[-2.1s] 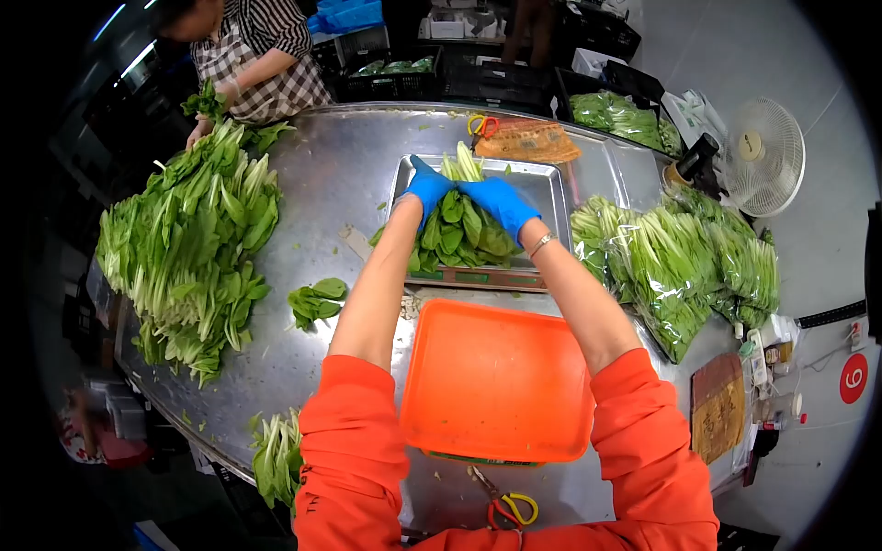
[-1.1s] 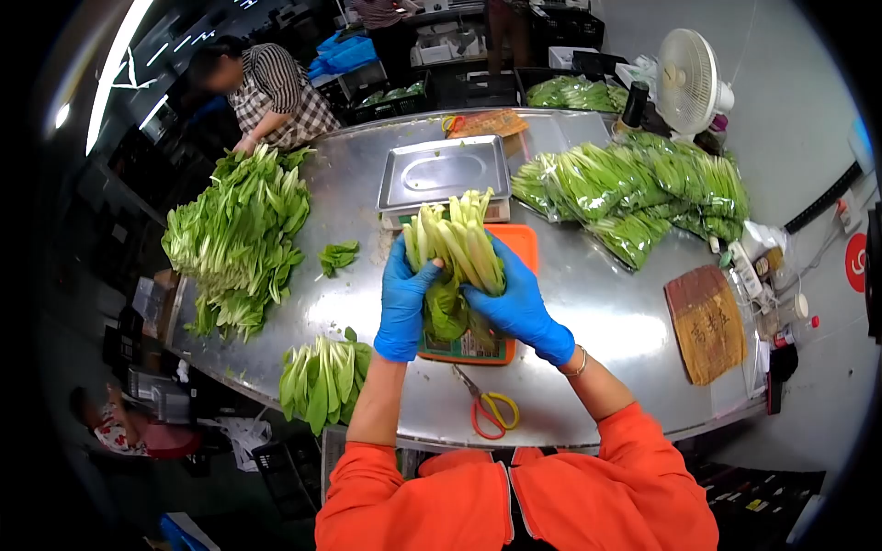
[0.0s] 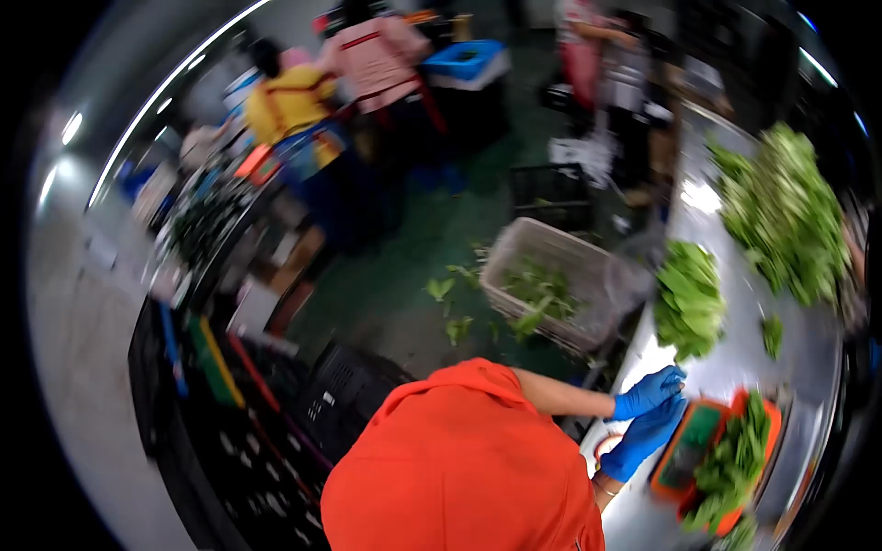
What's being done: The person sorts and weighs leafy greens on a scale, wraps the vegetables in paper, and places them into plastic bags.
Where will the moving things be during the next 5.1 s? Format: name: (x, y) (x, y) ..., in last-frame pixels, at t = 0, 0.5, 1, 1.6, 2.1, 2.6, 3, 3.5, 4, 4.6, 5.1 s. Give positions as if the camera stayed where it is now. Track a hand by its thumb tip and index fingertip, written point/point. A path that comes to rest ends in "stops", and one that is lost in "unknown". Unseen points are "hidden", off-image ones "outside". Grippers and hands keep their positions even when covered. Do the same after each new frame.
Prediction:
left hand: (680, 387)/(681, 378) (559, 291)/(560, 300) (520, 299)/(520, 309) (537, 324)/(550, 334) (572, 352)/(568, 365) (613, 372)/(608, 381) (671, 288)/(666, 296) (709, 315)/(711, 300) (711, 313)/(714, 305) (722, 309)/(727, 308) (719, 301)/(725, 295)
right hand: (677, 406)/(675, 385) (563, 309)/(553, 297) (535, 305)/(512, 302) (571, 287)/(540, 269) (621, 302)/(591, 274) (668, 329)/(657, 300) (715, 368)/(714, 360) (711, 323)/(713, 342) (711, 319)/(720, 334) (712, 305)/(725, 309) (716, 306)/(724, 302)

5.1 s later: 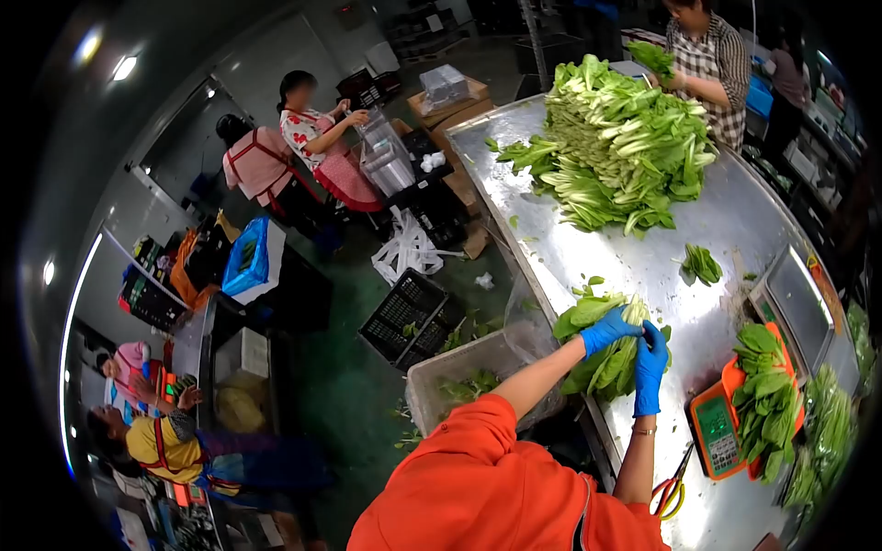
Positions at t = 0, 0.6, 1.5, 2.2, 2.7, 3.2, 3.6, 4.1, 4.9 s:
large bunch of leafy greens: (766, 399) (766, 399) (766, 399) (766, 399) (766, 399) (766, 399) (766, 399) (765, 416) (772, 426)
handful of leafy greens: (613, 355) (594, 371) (596, 435) (763, 373) stops
left hand: (642, 329)/(641, 308) (611, 326)/(628, 317) (635, 386)/(642, 403) (814, 380)/(809, 368) (825, 351)/(806, 322) (774, 308)/(761, 285) (792, 345)/(781, 311) (787, 392)/(788, 348) (803, 407)/(792, 398)
right hand: (642, 336)/(647, 322) (679, 313)/(664, 298) (653, 411)/(655, 397) (753, 504)/(758, 493) unknown

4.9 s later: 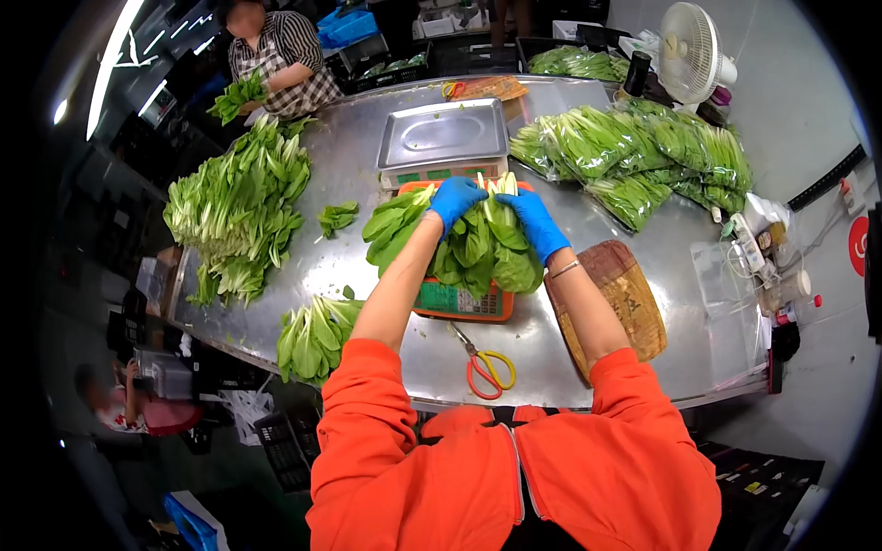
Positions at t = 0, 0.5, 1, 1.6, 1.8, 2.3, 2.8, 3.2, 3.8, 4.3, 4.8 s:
large bunch of leafy greens: (480, 237) (480, 240) (468, 237) (460, 233) (460, 233) (460, 233) (460, 233) (450, 235) (441, 235) stops
handful of leafy greens: (397, 226) (397, 226) (397, 226) (397, 226) (397, 226) (397, 226) (397, 226) (410, 242) (398, 236) (416, 238) hidden
small bunch of leafy greens: (514, 241) (517, 235) (599, 269) (526, 307) (384, 324) (336, 330) stops
left hand: (488, 190)/(475, 198) (480, 192)/(479, 189) (471, 181)/(470, 182) (541, 314)/(530, 274) (390, 324)/(381, 312) (316, 265)/(288, 257) (458, 171)/(434, 140) (440, 198)/(422, 198) (445, 224)/(438, 222) (435, 197)/(424, 193) (399, 167)/(395, 167)
right hand: (497, 195)/(496, 189) (519, 191)/(511, 190) (647, 240)/(638, 232) (532, 262)/(522, 250) (569, 220)/(566, 212) (539, 196)/(523, 197) (518, 182)/(523, 192) (483, 199)/(502, 209) (455, 213)/(476, 218) (457, 219)/(491, 214) (458, 218)/(491, 214)

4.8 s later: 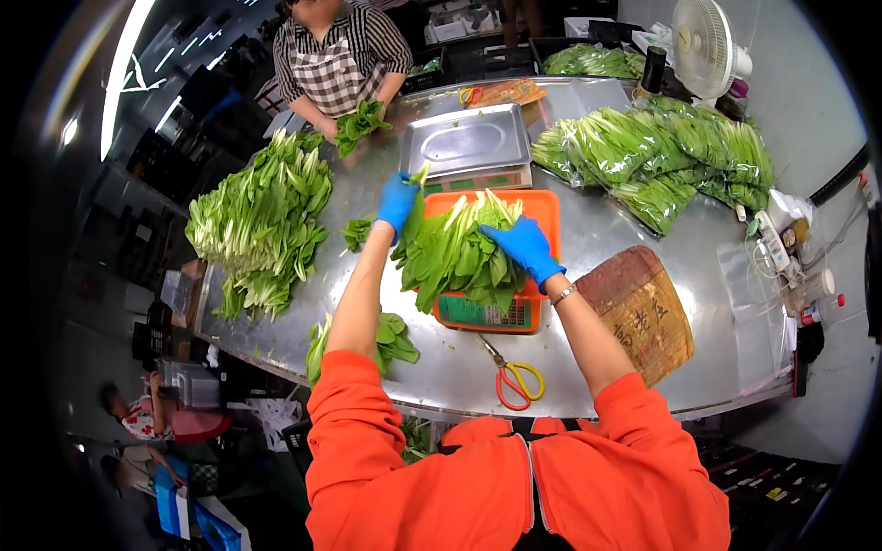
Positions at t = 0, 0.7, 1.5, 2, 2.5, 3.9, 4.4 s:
large bunch of leafy greens: (466, 252) (465, 250) (631, 308) (629, 319) (630, 316) (610, 311) (610, 311)
blue rubber glove: hidden hidden hidden hidden hidden (669, 348) (666, 315)
left hand: (421, 180)/(416, 181) (481, 213)/(473, 218) (619, 285)/(593, 269) (607, 289)/(612, 290) (622, 292)/(580, 292) (643, 292)/(641, 303) (710, 295)/(713, 298)
right hand: (483, 231)/(516, 225) (472, 227)/(487, 226) (635, 298)/(633, 257) (638, 281)/(637, 262) (652, 272)/(644, 268) (682, 325)/(656, 305) (712, 332)/(729, 287)

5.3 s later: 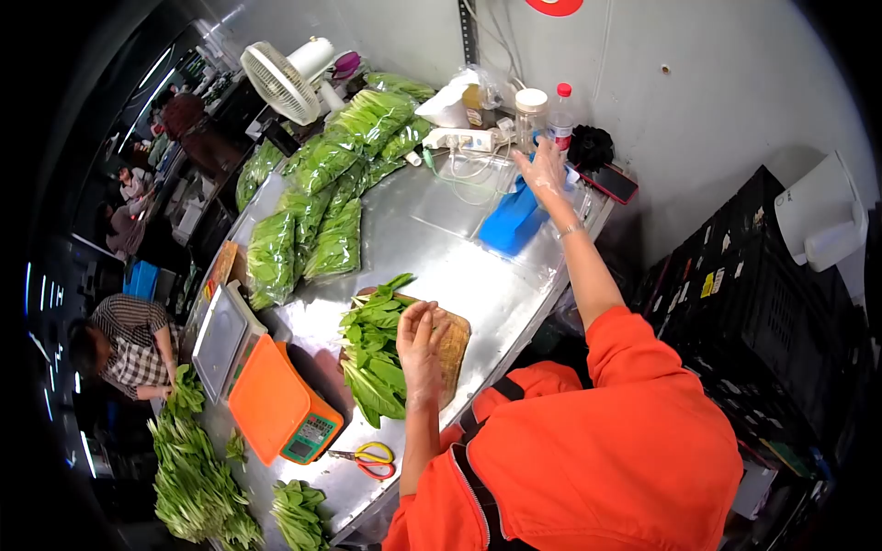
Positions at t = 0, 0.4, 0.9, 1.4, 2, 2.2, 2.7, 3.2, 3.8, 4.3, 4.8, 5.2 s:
blue rubber glove: (517, 218) (517, 218) (517, 218) (517, 218) (517, 218) (517, 218) (517, 218) (517, 218) (548, 175) (473, 310) (447, 327) (467, 311)
blue rubber glove: (510, 227) (510, 227) (510, 227) (510, 227) (510, 227) (510, 227) (510, 227) (510, 227) (510, 227) (510, 227) (463, 242) (473, 325)
clear plastic glove: hidden (414, 260) (379, 338) (375, 362) (365, 364) (388, 361) (387, 336) (478, 221) (529, 200) (486, 323) (464, 316) (468, 316)
clear plastic glove: hidden hidden hidden hidden hidden (332, 358) (374, 340) (481, 237) (528, 208) (484, 331) (463, 329) (469, 324)
left hand: (430, 314)/(428, 302) (435, 301)/(426, 294) (339, 329)/(341, 332) (364, 361)/(366, 358) (316, 342)/(310, 343) (342, 325)/(333, 317) (370, 321)/(363, 309) (452, 364)/(461, 337) (456, 353)/(459, 340) (486, 303)/(479, 284) (439, 319)/(434, 305) (455, 332)/(422, 313)
right hand: (520, 154)/(541, 149) (399, 218)/(387, 229) (348, 338)/(345, 307) (359, 341)/(345, 343) (353, 393)/(317, 347) (354, 375)/(341, 360) (378, 321)/(375, 314) (479, 170)/(486, 166) (540, 190)/(537, 179) (496, 315)/(466, 297) (477, 258)/(476, 251) (474, 305)/(459, 294)

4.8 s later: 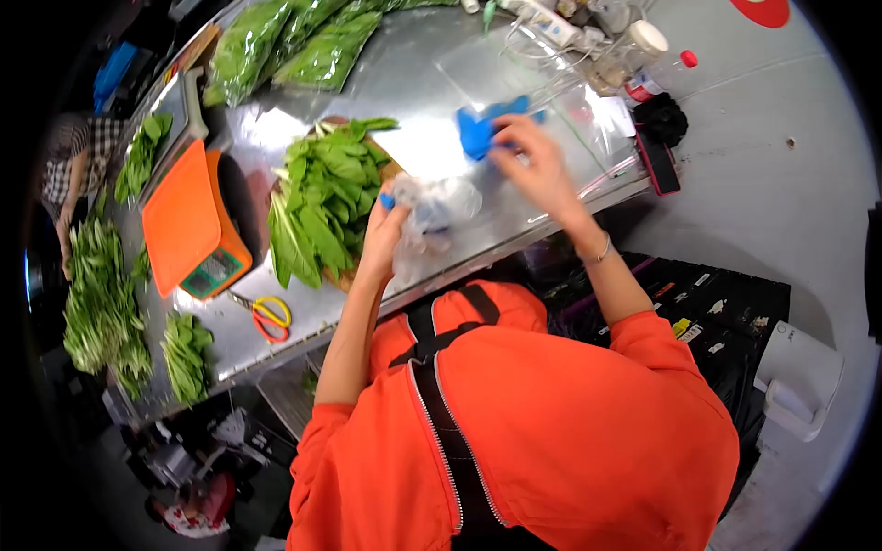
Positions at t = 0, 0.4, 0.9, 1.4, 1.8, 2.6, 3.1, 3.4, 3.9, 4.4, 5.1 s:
large bunch of leafy greens: (327, 197) (327, 197) (327, 197) (327, 197) (327, 197) (327, 197) (327, 197) (335, 199) (344, 192) stops
blue rubber glove: (411, 209) (440, 209) (424, 249) (422, 242) (382, 341) hidden hidden hidden hidden hidden hidden
blue rubber glove: (489, 127) (444, 230) (425, 305) (415, 284) (381, 354) hidden hidden hidden hidden hidden hidden
clear plastic glove: (438, 209) (445, 216) (438, 269) (446, 254) (395, 345) hidden hidden hidden hidden hidden hidden
clear plastic glove: (430, 225) (441, 226) (435, 279) (445, 264) (400, 352) hidden hidden hidden hidden hidden hidden
left hand: (407, 200)/(409, 179) (421, 231)/(391, 185) (390, 359)/(384, 356) (383, 346)/(384, 346) (381, 327)/(379, 320) (376, 357)/(373, 349) (265, 294)/(262, 290) (272, 213)/(265, 226) (293, 211)/(278, 221) (290, 199)/(287, 209) (293, 203)/(272, 221)
right hand: (496, 155)/(500, 146) (458, 203)/(447, 182) (432, 262)/(420, 232) (446, 245)/(432, 236) (394, 348)/(392, 340) (380, 381)/(405, 374) (331, 138)/(334, 130) (302, 138)/(327, 130) (324, 131)/(349, 126) (310, 140)/(330, 148) (308, 139)/(316, 103)

